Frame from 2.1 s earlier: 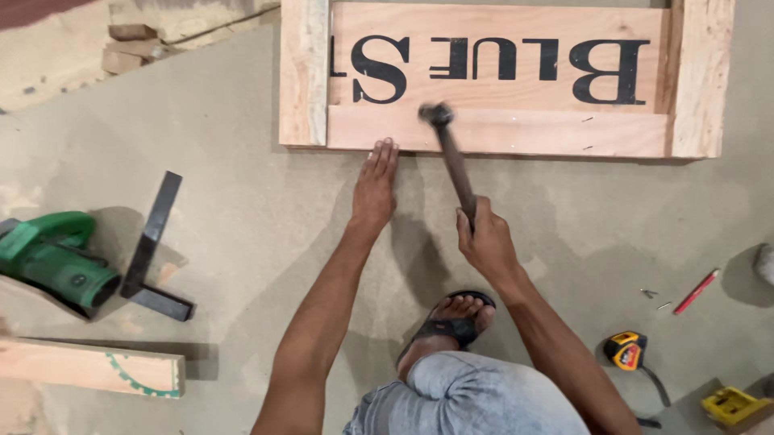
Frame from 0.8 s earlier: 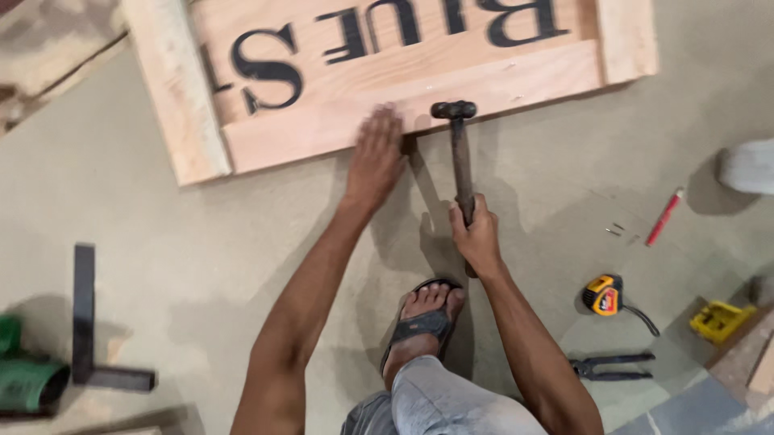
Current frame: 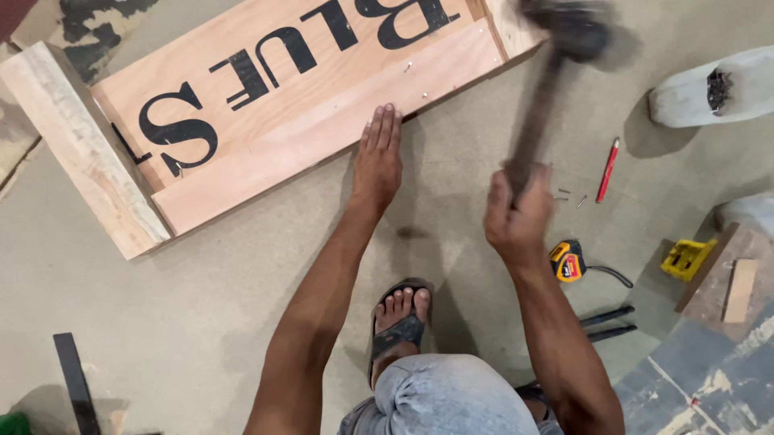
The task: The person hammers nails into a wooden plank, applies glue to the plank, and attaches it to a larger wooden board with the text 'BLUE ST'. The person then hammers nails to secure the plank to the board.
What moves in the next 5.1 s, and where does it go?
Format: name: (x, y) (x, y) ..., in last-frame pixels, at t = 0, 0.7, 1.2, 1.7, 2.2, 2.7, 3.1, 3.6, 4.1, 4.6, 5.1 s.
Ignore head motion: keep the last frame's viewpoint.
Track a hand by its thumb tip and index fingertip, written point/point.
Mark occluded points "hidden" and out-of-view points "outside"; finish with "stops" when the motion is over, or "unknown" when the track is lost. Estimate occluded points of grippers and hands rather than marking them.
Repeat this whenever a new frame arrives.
ball-peen hammer with dark wooden handle: (539, 111) (455, 137) (449, 133) (645, 118) (645, 125) (494, 115) (522, 119) (505, 114) (500, 135) (550, 116) (559, 111)
left hand: (390, 149)/(399, 110) (387, 151)/(397, 111) (383, 150)/(394, 109) (384, 150)/(393, 110) (381, 150)/(393, 108) (382, 153)/(390, 110) (379, 151)/(389, 109) (376, 151)/(388, 110) (393, 134)/(395, 100) (484, 79)/(465, 22) (464, 72)/(449, 19)
right hand: (497, 186)/(506, 177) (459, 174)/(470, 171) (454, 175)/(466, 169) (508, 144)/(507, 145) (489, 147)/(492, 146) (451, 151)/(456, 155) (455, 157)/(457, 156) (446, 154)/(454, 146) (474, 151)/(473, 158) (509, 142)/(555, 115) (514, 132)/(557, 109)

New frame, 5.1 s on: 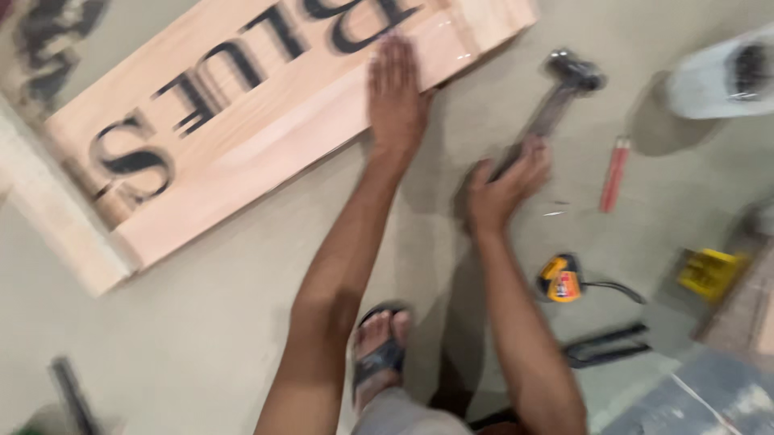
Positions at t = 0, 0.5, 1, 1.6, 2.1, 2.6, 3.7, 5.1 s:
ball-peen hammer with dark wooden handle: (536, 135) (519, 149) (511, 158) stops
left hand: (431, 93)/(403, 41) (295, 184)/(248, 154) (194, 249)/(128, 224) (231, 183)/(155, 150) (243, 112)/(156, 88) (363, 146)/(353, 114) (433, 190)/(423, 161) (512, 227)/(521, 183)
right hand: (489, 158)/(534, 134) (487, 171)/(529, 146) (358, 222)/(375, 189) (355, 225)/(372, 197) (365, 222)/(377, 194) (486, 181)/(434, 158) (423, 135)/(430, 117) (493, 264)/(489, 227)

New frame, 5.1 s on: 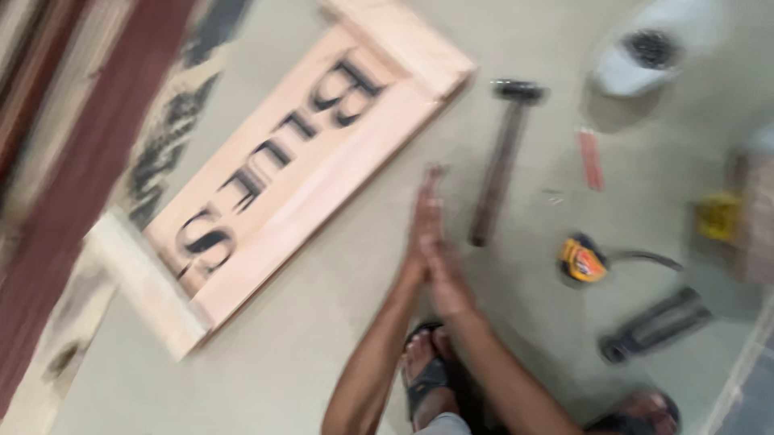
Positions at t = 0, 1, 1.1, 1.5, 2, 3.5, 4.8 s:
left hand: (435, 202)/(435, 169) (315, 229)/(330, 237) (305, 224)/(318, 233) (203, 254)/(171, 253) (215, 252)/(185, 249) (226, 251)/(200, 245) (300, 214)/(289, 203)
right hand: (430, 239)/(427, 217) (359, 215)/(344, 213) (346, 221)/(335, 218) (230, 242)/(218, 223) (121, 219)/(88, 212) (130, 254)/(116, 255) (345, 223)/(297, 207)

